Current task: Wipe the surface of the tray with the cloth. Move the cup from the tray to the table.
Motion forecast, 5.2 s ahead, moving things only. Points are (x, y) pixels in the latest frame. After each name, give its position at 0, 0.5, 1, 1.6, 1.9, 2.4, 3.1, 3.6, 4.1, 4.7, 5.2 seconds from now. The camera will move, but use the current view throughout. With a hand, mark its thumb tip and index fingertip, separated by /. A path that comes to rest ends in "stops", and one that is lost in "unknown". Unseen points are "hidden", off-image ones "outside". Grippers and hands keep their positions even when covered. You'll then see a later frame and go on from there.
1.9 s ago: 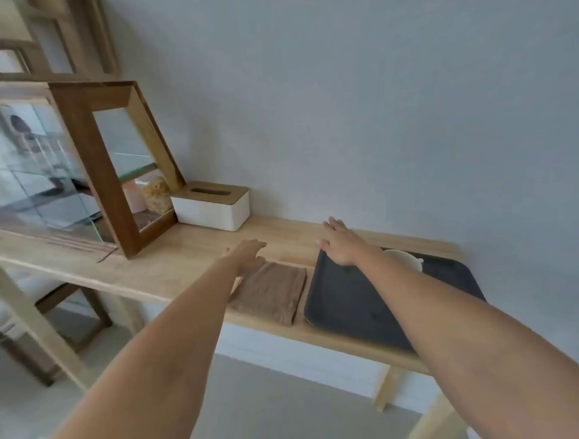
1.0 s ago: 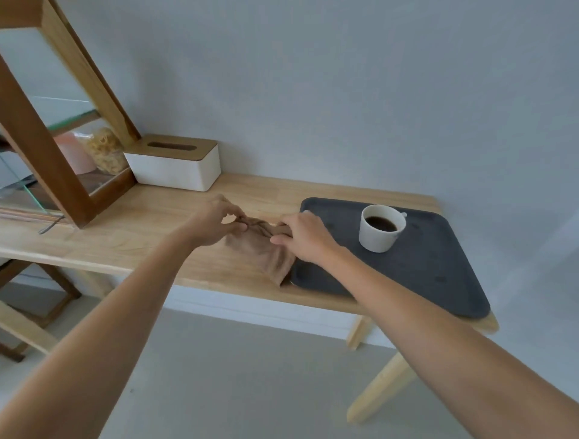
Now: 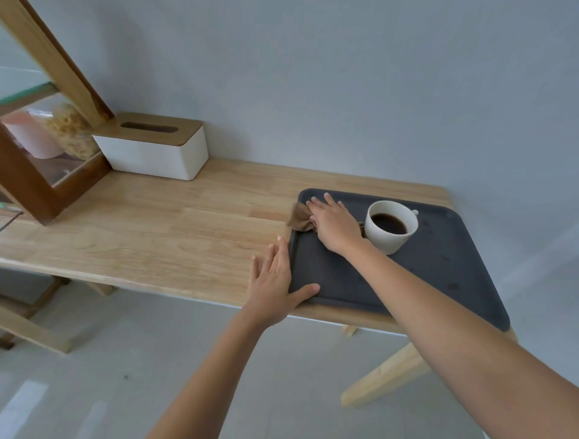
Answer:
brown cloth: (308, 218) (311, 208) (336, 262) (403, 276) (329, 252) (356, 229) (319, 248) (382, 282) (413, 287) stops
white coffee cup: (390, 226) (390, 226) (390, 226) (390, 226) (390, 226) (390, 226) (390, 226) (390, 226) (390, 226) (388, 225) (337, 196)
left hand: (317, 281)/(280, 236) (329, 296)/(287, 242) (333, 299)/(287, 241) (335, 300)/(288, 241) (333, 299)/(288, 242) (331, 299)/(288, 241) (332, 298)/(287, 242) (331, 300)/(288, 242) (348, 270)/(307, 219) (389, 237)/(369, 205) (338, 206)/(323, 181)
right hand: (314, 216)/(309, 200) (319, 213)/(306, 194) (350, 269)/(325, 252) (415, 287)/(390, 262) (341, 260)/(321, 232) (328, 215)/(341, 201) (326, 256)/(304, 233) (394, 285)/(362, 277) (433, 265)/(420, 244) (415, 228)/(407, 211) (362, 200)/(353, 186)

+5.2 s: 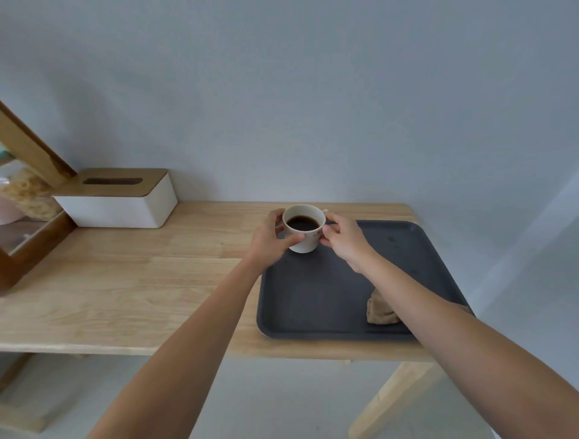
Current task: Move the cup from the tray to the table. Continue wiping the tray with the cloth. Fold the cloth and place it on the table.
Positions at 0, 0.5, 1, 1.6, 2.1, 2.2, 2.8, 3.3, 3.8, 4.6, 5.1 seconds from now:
brown cloth: (385, 310) (385, 310) (392, 310) (328, 259) (341, 274) (349, 283) (371, 254) (382, 252) (379, 265) (418, 298) (341, 257)
left hand: (304, 237)/(288, 214) (293, 236)/(280, 215) (329, 297)/(297, 271) (329, 299)/(307, 271) (331, 299)/(306, 271) (331, 300)/(307, 271) (330, 299)/(306, 271) (330, 299)/(307, 272) (330, 299)/(306, 272) (377, 280)/(372, 280) (302, 229)/(302, 223)
right hand: (327, 228)/(317, 216) (311, 229)/(301, 217) (408, 311)/(386, 294) (337, 257)/(322, 249) (351, 275)/(335, 263) (360, 285)/(343, 271) (384, 256)/(371, 244) (394, 254)/(380, 241) (391, 268)/(378, 253) (398, 274)/(404, 276) (362, 233)/(367, 237)

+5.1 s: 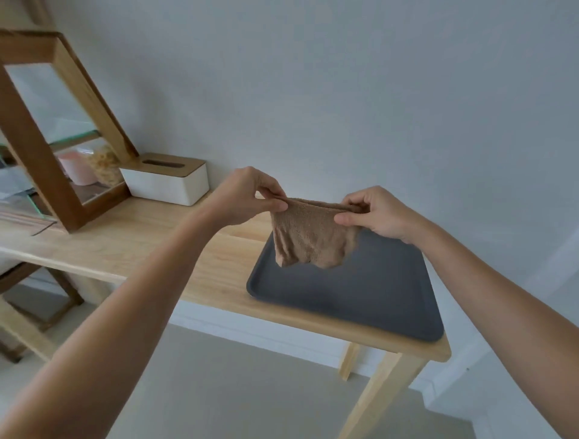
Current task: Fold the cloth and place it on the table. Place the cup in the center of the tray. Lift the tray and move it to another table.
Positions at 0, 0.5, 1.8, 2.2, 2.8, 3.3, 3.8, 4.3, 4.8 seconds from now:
brown cloth: (313, 233) (218, 200) (214, 254) stops
white coffee cup: (295, 222) (295, 222) (296, 221) (302, 224) (342, 241) (344, 248) (344, 250) (363, 252) (481, 289)
dark gray tray: (348, 276) (348, 276) (348, 276) (348, 276) (348, 276) (348, 276) (342, 271) (357, 276) (459, 317)
left hand: (285, 205)/(287, 202) (193, 191)/(191, 193) (280, 232)/(282, 211) (291, 229)/(291, 211) (329, 246)/(334, 226) (326, 253)/(330, 231) (274, 241)/(274, 234) (288, 234)/(290, 236) (386, 240)/(386, 243)
right hand: (335, 218)/(339, 222) (239, 195)/(244, 202) (320, 225)/(317, 212) (319, 226)/(318, 216) (358, 247)/(362, 238) (360, 256)/(366, 251) (422, 273)/(424, 262) (452, 282)/(450, 279) outside

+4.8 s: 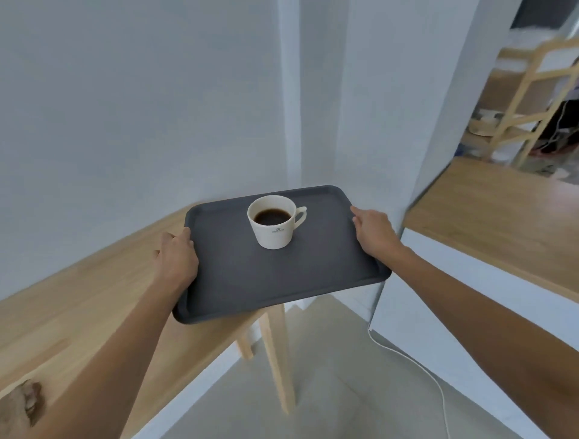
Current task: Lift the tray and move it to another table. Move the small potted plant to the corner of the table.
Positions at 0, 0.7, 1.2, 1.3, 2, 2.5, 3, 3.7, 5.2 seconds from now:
white coffee cup: (272, 221) (502, 207) (572, 217) (574, 217) (569, 217) stops
dark gray tray: (276, 251) (496, 232) (560, 237) (561, 237) (557, 232) (558, 228) stops
small succulent in white pot: hidden outside outside outside outside outside outside outside (479, 151)
left hand: (185, 240)/(188, 241) (417, 198)/(414, 202) (489, 196)/(486, 195) (494, 195)/(492, 192) (502, 199)/(499, 193) (504, 197)/(500, 191) outside outside (477, 149)/(475, 151)
right hand: (358, 214)/(354, 213) outside outside outside outside outside outside outside (493, 162)/(491, 158)

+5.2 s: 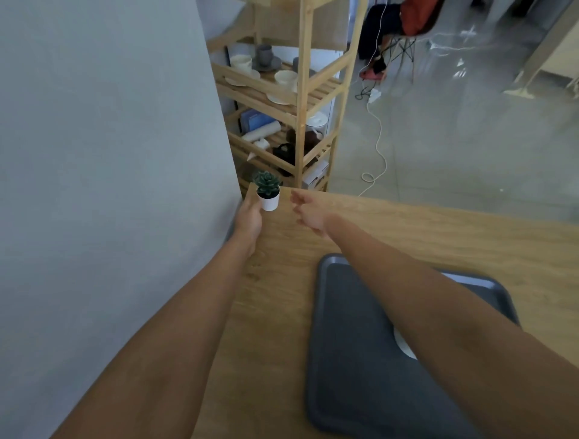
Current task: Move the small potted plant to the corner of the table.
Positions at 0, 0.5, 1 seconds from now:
small succulent in white pot: (268, 192) (274, 206) (274, 206)
left hand: (261, 195)/(262, 190) (296, 274)/(287, 257) outside/(369, 425)
right hand: (295, 210)/(293, 191) (457, 244)/(442, 222) outside/(519, 416)

